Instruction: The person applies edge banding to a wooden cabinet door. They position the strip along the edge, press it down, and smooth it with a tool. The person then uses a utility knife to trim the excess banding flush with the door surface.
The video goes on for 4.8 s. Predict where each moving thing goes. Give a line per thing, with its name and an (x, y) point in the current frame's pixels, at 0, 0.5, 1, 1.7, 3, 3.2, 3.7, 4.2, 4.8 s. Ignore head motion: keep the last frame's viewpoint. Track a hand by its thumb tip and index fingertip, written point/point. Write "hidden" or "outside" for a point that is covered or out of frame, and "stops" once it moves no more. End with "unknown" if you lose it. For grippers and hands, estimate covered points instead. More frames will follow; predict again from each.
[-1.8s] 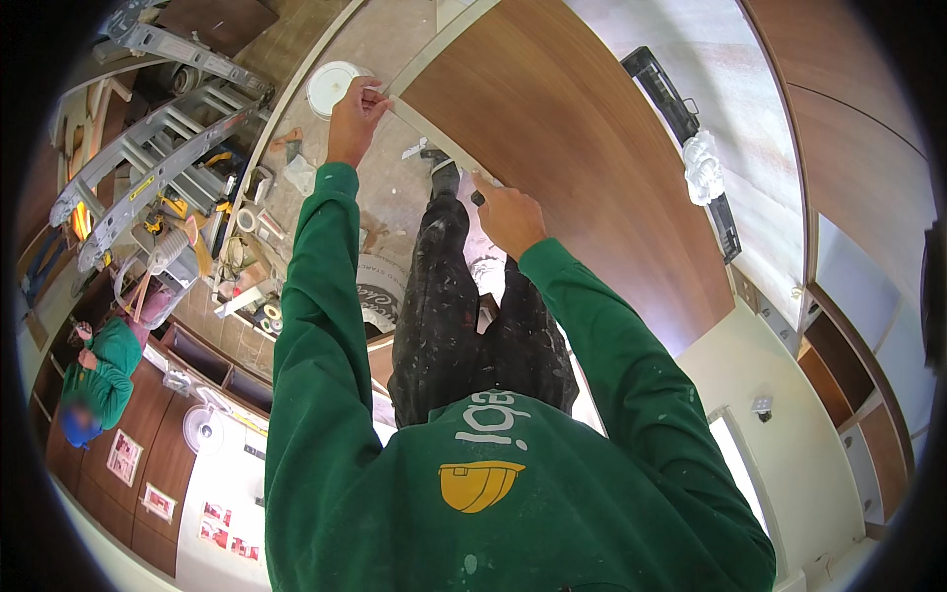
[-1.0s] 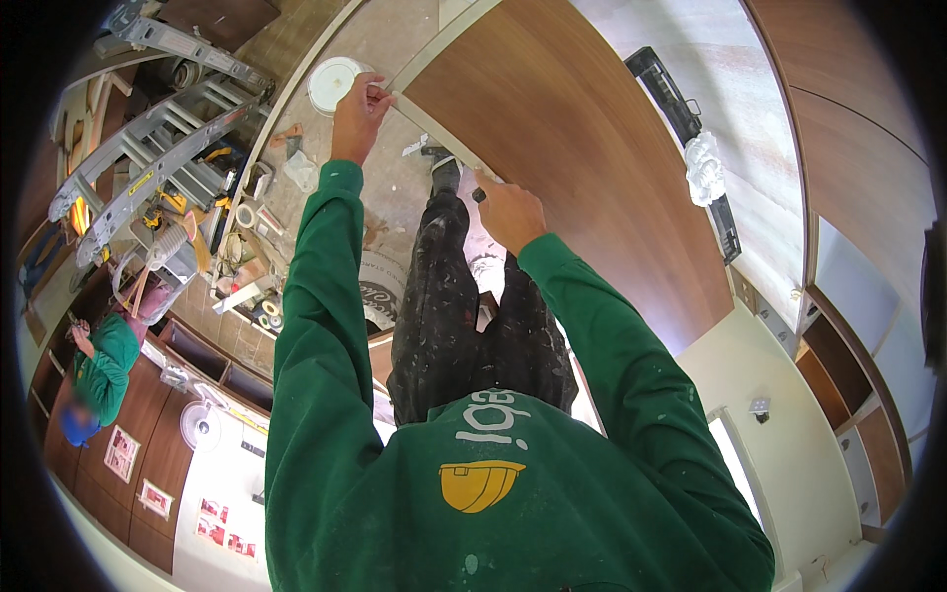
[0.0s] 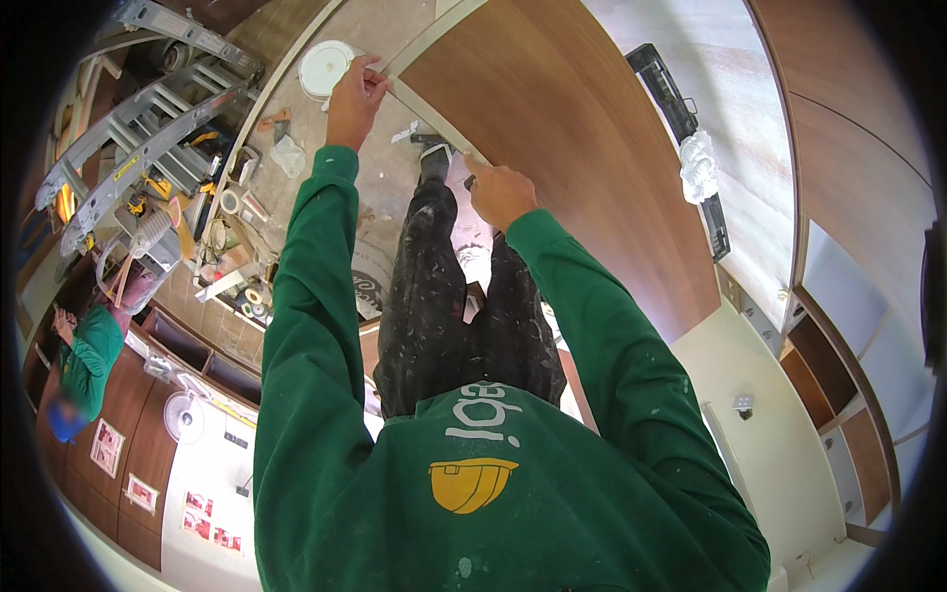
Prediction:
roll of cream masking tape: hidden hidden hidden hidden hidden hidden (500, 192) (549, 245) (536, 244)
cream edge tape strip: (426, 115) (426, 116) (428, 114) (426, 116) (428, 117) (430, 119) (439, 121) (462, 149) (460, 153)
left hand: (388, 83)/(379, 60) (389, 83)/(379, 60) (383, 83)/(371, 58) (384, 110)/(368, 66) (430, 109)/(427, 110) (434, 112)/(428, 111) (471, 145)/(468, 144) (464, 139)/(463, 142) (446, 136)/(447, 137)
right hand: (477, 183)/(470, 158) (476, 185)/(471, 158) (476, 186)/(470, 159) (477, 186)/(469, 158) (480, 188)/(469, 160) (481, 188)/(470, 160) (490, 195)/(496, 165) (547, 241)/(549, 225) (528, 227)/(542, 223)

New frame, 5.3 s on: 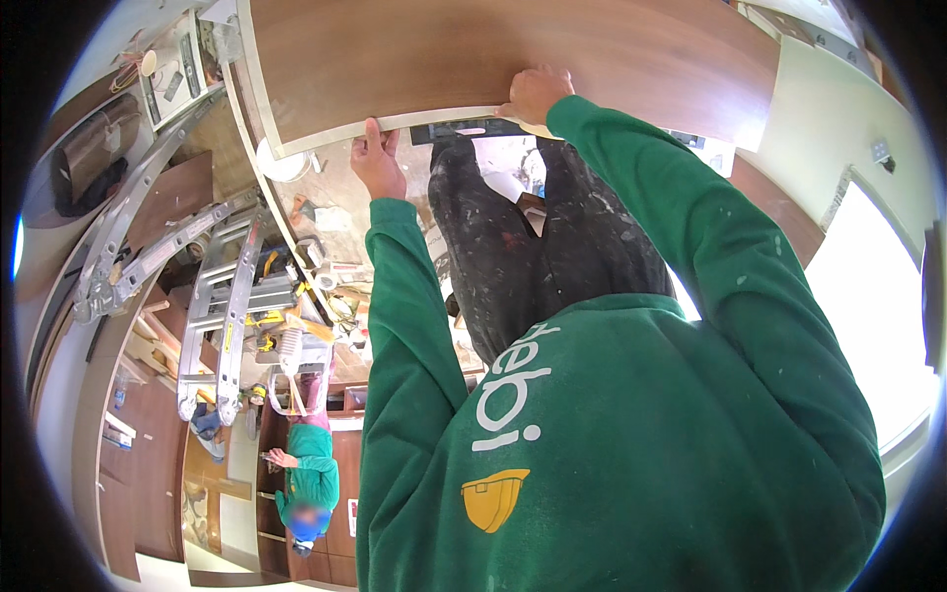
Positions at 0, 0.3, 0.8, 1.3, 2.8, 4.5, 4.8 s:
roll of cream masking tape: (539, 129) (527, 127) (522, 125) (523, 128) (522, 127) (432, 149) (417, 151)
cream edge tape strip: (392, 123) (394, 121) (394, 122) (393, 122) (392, 122) (351, 148) (341, 150)
left hand: (369, 124)/(375, 123) (367, 124)/(374, 123) (420, 118)/(387, 119) (419, 118)/(412, 118) (418, 117)/(413, 116) (422, 135)/(412, 154) (421, 160)/(390, 149)
right hand: (502, 117)/(524, 101) (500, 114)/(521, 99) (508, 110)/(519, 100) (513, 110)/(521, 100) (514, 101)/(520, 96) (711, 102)/(739, 88) (692, 77)/(712, 53)

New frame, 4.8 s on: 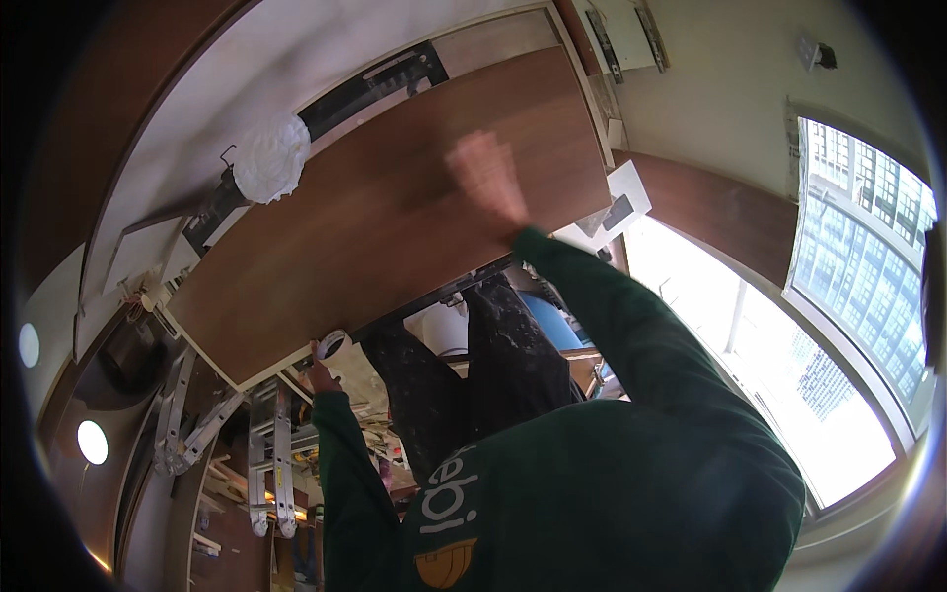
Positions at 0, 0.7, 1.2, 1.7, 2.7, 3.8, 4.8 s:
roll of cream masking tape: (330, 345) (342, 339) (344, 353) (349, 351) (320, 352) (345, 323) hidden
left hand: (331, 354)/(314, 348) (319, 339)/(321, 345) (318, 345)/(321, 351) (322, 343)/(323, 349) (323, 359)/(305, 345) (321, 329)/(323, 324) (344, 348)/(311, 325)
right hand: (469, 194)/(462, 157) (572, 104)/(614, 85) (462, 158)/(489, 115) (332, 266)/(319, 226) (523, 250)/(545, 206) (515, 154)/(550, 106) (360, 331)/(323, 328)

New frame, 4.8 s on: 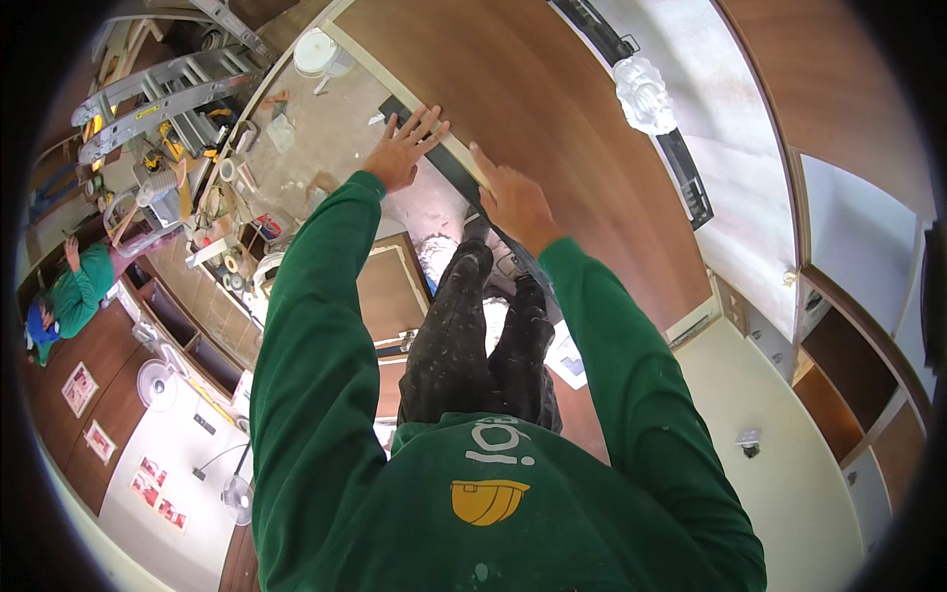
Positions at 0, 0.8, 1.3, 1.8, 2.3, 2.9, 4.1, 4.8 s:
cream edge tape strip: (402, 93) (430, 119) (428, 119) (429, 120) (430, 120) (430, 119) (437, 128) (438, 129)
right hand: (483, 193)/(481, 150) (516, 227)/(497, 196) (511, 222)/(498, 198) (510, 223)/(497, 197) (510, 220)/(497, 199) (508, 224)/(500, 200) (516, 247)/(511, 213) (523, 233)/(509, 212)

